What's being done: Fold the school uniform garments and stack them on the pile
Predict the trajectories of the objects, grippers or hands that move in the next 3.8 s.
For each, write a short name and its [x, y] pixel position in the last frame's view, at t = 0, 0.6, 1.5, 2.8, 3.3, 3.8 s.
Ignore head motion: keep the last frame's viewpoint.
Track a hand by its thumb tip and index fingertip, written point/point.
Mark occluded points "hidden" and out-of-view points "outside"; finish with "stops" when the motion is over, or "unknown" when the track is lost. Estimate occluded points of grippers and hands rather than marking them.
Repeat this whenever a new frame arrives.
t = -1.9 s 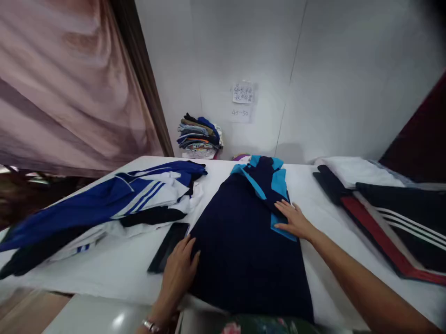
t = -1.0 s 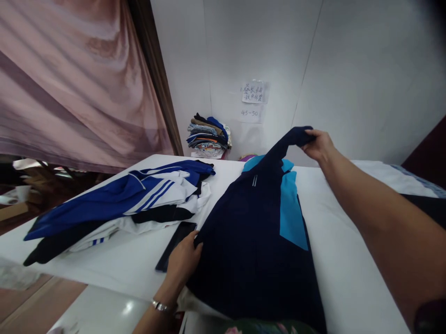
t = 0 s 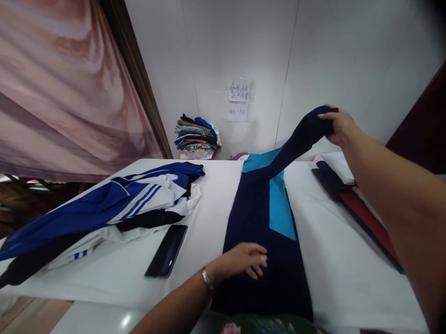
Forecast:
left hand: [264, 256]/[266, 251] [267, 202]/[260, 194] [238, 177]/[242, 181] unknown
right hand: [318, 117]/[324, 106] [326, 117]/[330, 102] [245, 284]/[231, 252] [239, 263]/[234, 259] [261, 215]/[255, 209] [273, 192]/[273, 195]

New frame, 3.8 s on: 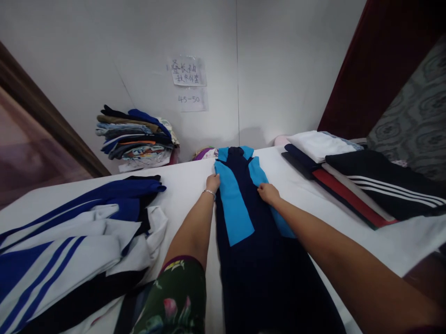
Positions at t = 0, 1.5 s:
left hand: [221, 175]/[219, 175] [226, 196]/[225, 202]
right hand: [257, 189]/[257, 192] [247, 279]/[238, 251]

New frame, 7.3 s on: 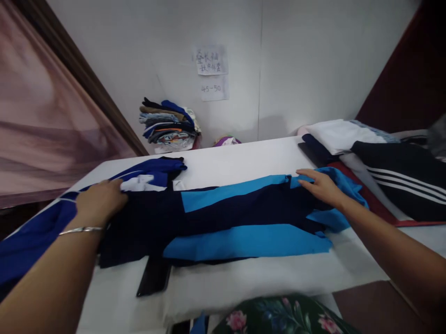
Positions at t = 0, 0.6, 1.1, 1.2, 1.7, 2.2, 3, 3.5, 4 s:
navy and turquoise school jacket: [226, 215] [225, 216] [225, 216] [225, 216] [223, 217] [223, 216] [232, 207] [228, 208] [236, 201]
left hand: [128, 193]/[127, 187] [186, 200]/[184, 194] [189, 201]/[189, 195] [189, 199]/[189, 194] [183, 209]/[183, 209] [189, 198]/[186, 197] [202, 186]/[199, 183] [209, 197]/[208, 187] [220, 200]/[221, 188]
right hand: [300, 180]/[295, 173] [285, 179]/[278, 175] [274, 178]/[269, 171] [271, 178]/[266, 172] [281, 196]/[277, 194] [268, 187]/[269, 181] [279, 174]/[280, 169] [271, 183]/[270, 174] [339, 194]/[338, 181]

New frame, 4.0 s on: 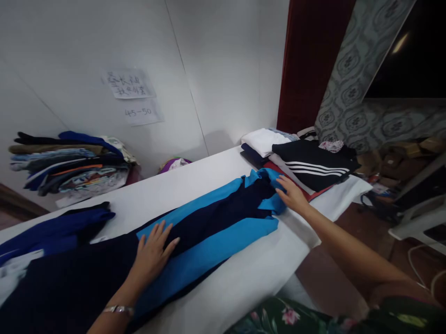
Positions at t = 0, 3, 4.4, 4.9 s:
navy and turquoise school jacket: [190, 234] [174, 250] [164, 249] [168, 253]
left hand: [171, 240]/[170, 225] [155, 233]/[154, 225] [199, 226]/[191, 217] [200, 225]/[192, 216]
right hand: [274, 190]/[272, 179] [260, 220]/[255, 206] [211, 198]/[215, 188] [261, 209]/[255, 200]

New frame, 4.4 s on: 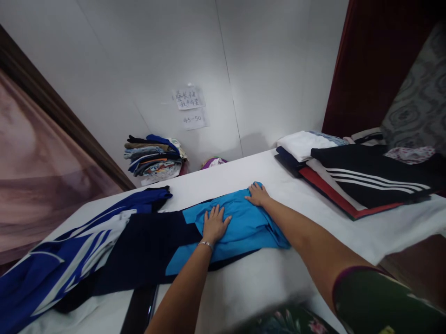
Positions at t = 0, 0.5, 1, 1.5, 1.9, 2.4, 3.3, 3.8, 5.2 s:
navy and turquoise school jacket: [202, 228] [204, 232] [206, 235] [204, 229] [201, 232] [206, 232] [251, 228] [259, 231] [231, 238]
left hand: [230, 217]/[223, 208] [231, 216]/[225, 207] [262, 231]/[260, 219] [254, 232]/[257, 229] [255, 231]/[257, 227] [267, 253]/[262, 233] [301, 246]/[302, 233] unknown
right hand: [242, 195]/[247, 186] [291, 213]/[285, 204] [287, 236]/[280, 224] [269, 232]/[269, 238] [269, 235]/[266, 237] [271, 239]/[265, 242] [316, 216]/[311, 197] [322, 218]/[317, 201] [278, 196]/[280, 187]

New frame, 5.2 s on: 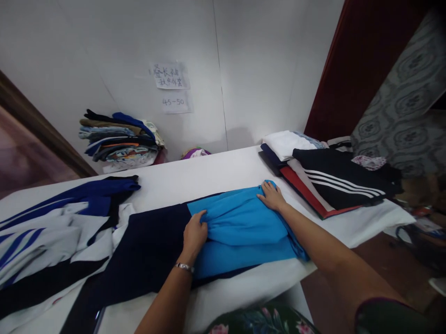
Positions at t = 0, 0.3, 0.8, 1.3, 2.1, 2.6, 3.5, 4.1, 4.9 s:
navy and turquoise school jacket: [206, 236] [208, 236] [204, 236] [203, 233] [210, 232] [211, 236] [211, 234] [215, 242] [215, 242]
left hand: [202, 222]/[206, 209] [204, 222]/[207, 211] [203, 220]/[206, 208] [199, 220]/[200, 207] [202, 217]/[201, 208] [202, 221]/[204, 213] [226, 226]/[225, 216] [168, 262]/[169, 246] [100, 312]/[128, 273]
right hand: [257, 194]/[260, 185] [256, 192]/[259, 184] [298, 215]/[293, 201] [273, 233]/[273, 214] [237, 220]/[236, 206] [233, 213]/[233, 201] [231, 223]/[229, 211] [265, 266]/[255, 248] [275, 261]/[262, 246]

